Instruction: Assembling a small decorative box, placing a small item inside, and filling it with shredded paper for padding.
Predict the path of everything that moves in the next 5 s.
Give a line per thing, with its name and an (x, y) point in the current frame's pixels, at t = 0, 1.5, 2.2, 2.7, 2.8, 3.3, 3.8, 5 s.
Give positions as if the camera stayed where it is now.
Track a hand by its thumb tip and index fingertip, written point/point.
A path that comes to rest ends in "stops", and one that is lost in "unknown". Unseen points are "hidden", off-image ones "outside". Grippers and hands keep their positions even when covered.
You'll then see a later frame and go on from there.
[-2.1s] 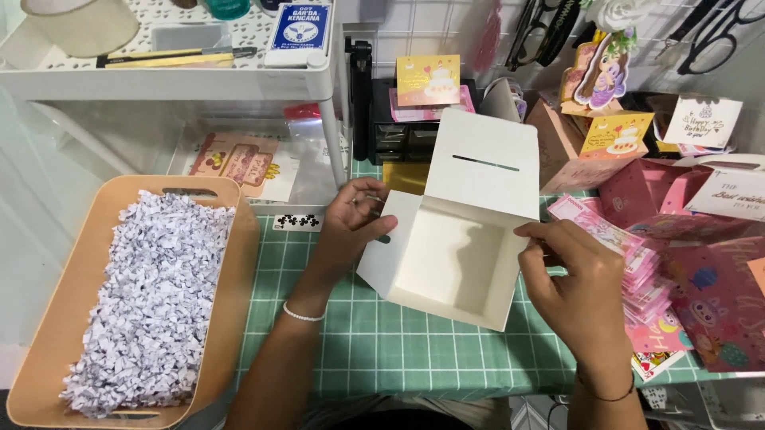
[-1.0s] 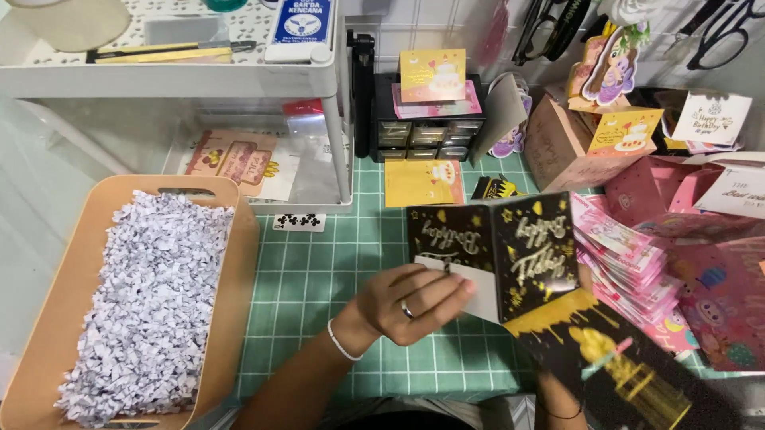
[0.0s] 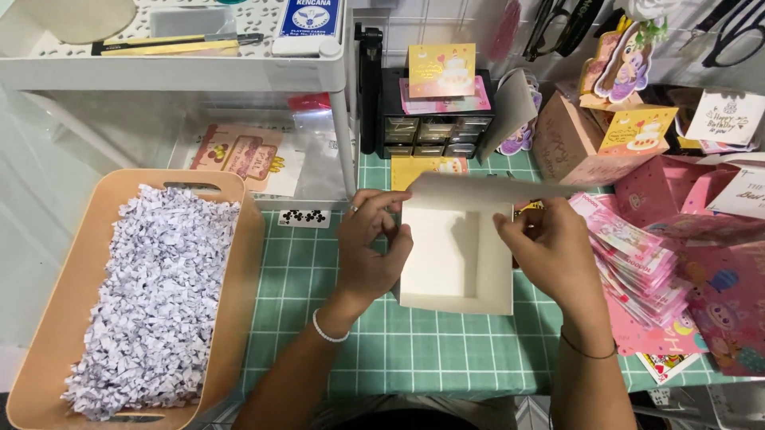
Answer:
black birthday gift box with white interior: (457, 245) (444, 226) stops
left hand: (404, 224)/(407, 197) (404, 260)/(388, 266) (407, 259)/(390, 273) (407, 275)/(403, 282) (404, 275)/(399, 286) (402, 275)/(399, 289) (401, 295)/(399, 289) (394, 242)/(387, 197)
right hand: (513, 226)/(517, 217) (488, 265)/(514, 291) (495, 255)/(523, 288) (493, 270)/(521, 295) (492, 269)/(519, 294) (495, 264)/(526, 296) (503, 264)/(512, 298) (530, 213)/(485, 190)

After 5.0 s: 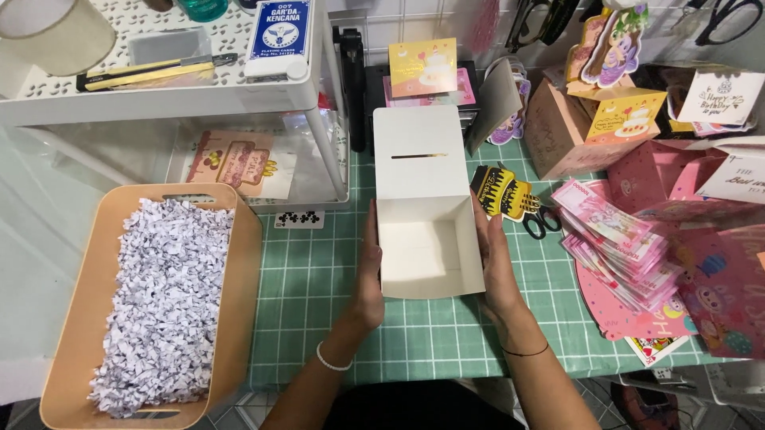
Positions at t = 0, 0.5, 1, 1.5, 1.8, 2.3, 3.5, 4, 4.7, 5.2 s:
black birthday gift box with white interior: (426, 222) (427, 222) (440, 253) (439, 253) (442, 254) (447, 286) (439, 266) (443, 264) (450, 263) (430, 267)
tan tray of shredded paper: (158, 305) (158, 305) (158, 305) (158, 305) (158, 305) (158, 305) (169, 302) (191, 308) (224, 329) (274, 326)
left hand: (375, 247)/(371, 200) (381, 248)/(374, 201) (414, 300)/(392, 232) (396, 266)/(393, 234) (398, 259)/(398, 238) (398, 273)/(366, 236) (103, 291)/(87, 308) (114, 291)/(90, 297) (128, 341)/(146, 314) (188, 318)/(206, 286)
right hand: (506, 213)/(468, 187) (499, 212)/(469, 186) (478, 262)/(486, 220) (483, 262)/(495, 219) (487, 249)/(503, 212) (493, 257)/(490, 250) (484, 243)/(483, 243) (485, 238)/(485, 239) (491, 238)/(493, 237) (473, 244)/(476, 242)

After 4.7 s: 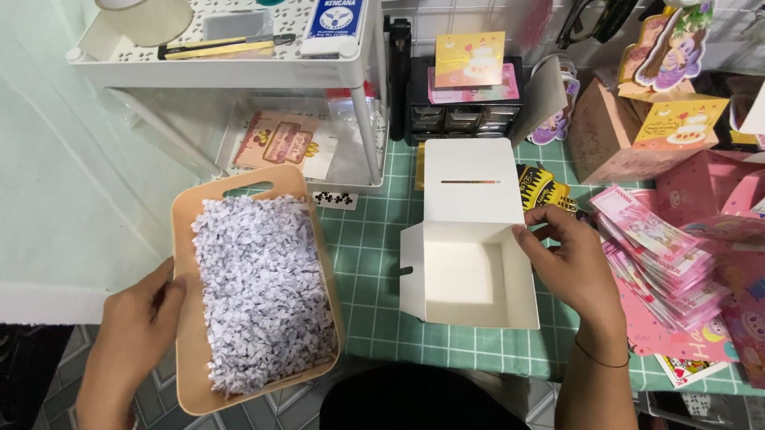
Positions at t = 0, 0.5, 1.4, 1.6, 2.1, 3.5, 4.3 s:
black birthday gift box with white interior: (476, 251) (455, 252) (458, 246) (458, 245) (461, 242) (454, 234) (437, 223)
tan tray of shredded paper: (257, 289) (302, 291) (334, 276) (331, 276) (335, 274) (271, 226) (274, 227)
left hand: (176, 284)/(193, 264) (229, 270)/(246, 245) (271, 247)/(275, 224) (268, 252)/(273, 227) (249, 248)/(256, 238) (236, 283)/(158, 278) (244, 280)/(182, 269)
right hand: (520, 230)/(522, 230) (501, 233)/(504, 233) (502, 224)/(502, 227) (501, 225)/(503, 231) (530, 240)/(512, 224) (502, 231)/(503, 210) (506, 253)/(498, 227)

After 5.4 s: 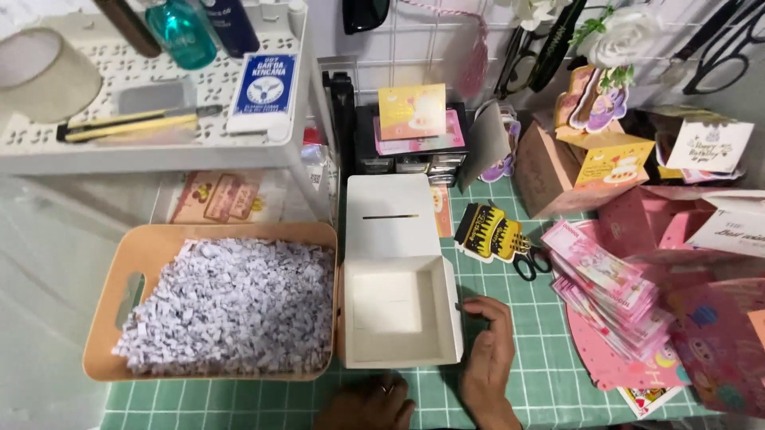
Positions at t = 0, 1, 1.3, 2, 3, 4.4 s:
black birthday gift box with white interior: (397, 287) (397, 287) (397, 287) (412, 328) (416, 374) (412, 355)
left hand: (411, 403)/(399, 388) (408, 387)/(396, 385) (411, 392)/(401, 393) outside (387, 348)/(393, 335) (373, 318)/(377, 301)
right hand: (493, 334)/(466, 308) (493, 310)/(466, 320) (497, 329)/(492, 334) (454, 319)/(454, 286) (416, 225)/(401, 208) (401, 214)/(391, 206)

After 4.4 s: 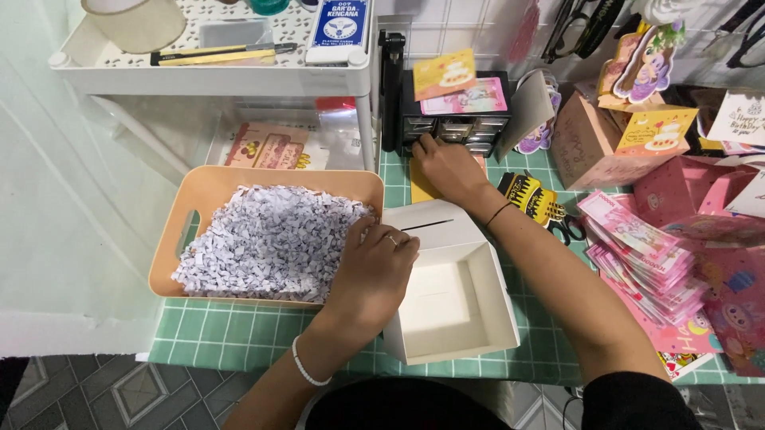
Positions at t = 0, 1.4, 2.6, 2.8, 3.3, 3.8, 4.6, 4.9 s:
black birthday gift box with white interior: (448, 284) (449, 286) (449, 290) (450, 293) (449, 293) (450, 293) (451, 293) (454, 301)
yellow birthday cake card: (443, 74) (445, 69) (470, 91) stops
yellow greeting card with orange edge: (428, 183) (428, 183) (428, 183) (428, 183) (444, 179) (431, 184) (423, 184) (417, 190)
left hand: (407, 244)/(410, 229) (419, 258)/(416, 250) (418, 255)/(418, 254) (426, 256)/(426, 252) (426, 258)/(433, 247) (434, 264)/(428, 247) (430, 263)/(426, 249) (427, 265)/(422, 260)
right hand: (430, 159)/(421, 151) (469, 63)/(479, 45) (505, 118)/(513, 117) (488, 184)/(494, 170) (459, 175)/(474, 180) (453, 170)/(467, 183) (444, 174)/(460, 190) (433, 193)/(437, 168)

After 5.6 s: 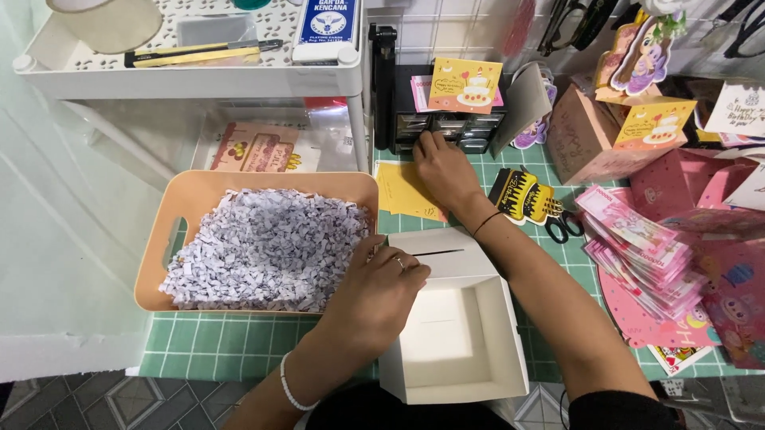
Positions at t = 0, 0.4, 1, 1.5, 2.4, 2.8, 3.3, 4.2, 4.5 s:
left hand: (401, 280)/(414, 285) (404, 277)/(414, 281) (414, 278)/(416, 279) stops
right hand: (429, 159)/(422, 150) (431, 165)/(423, 154) (402, 174)/(408, 159) (401, 173)/(408, 161) (405, 170)/(411, 164) (405, 166)/(410, 163) (397, 180)/(411, 165) (407, 191)/(398, 169) (386, 200)/(397, 158)

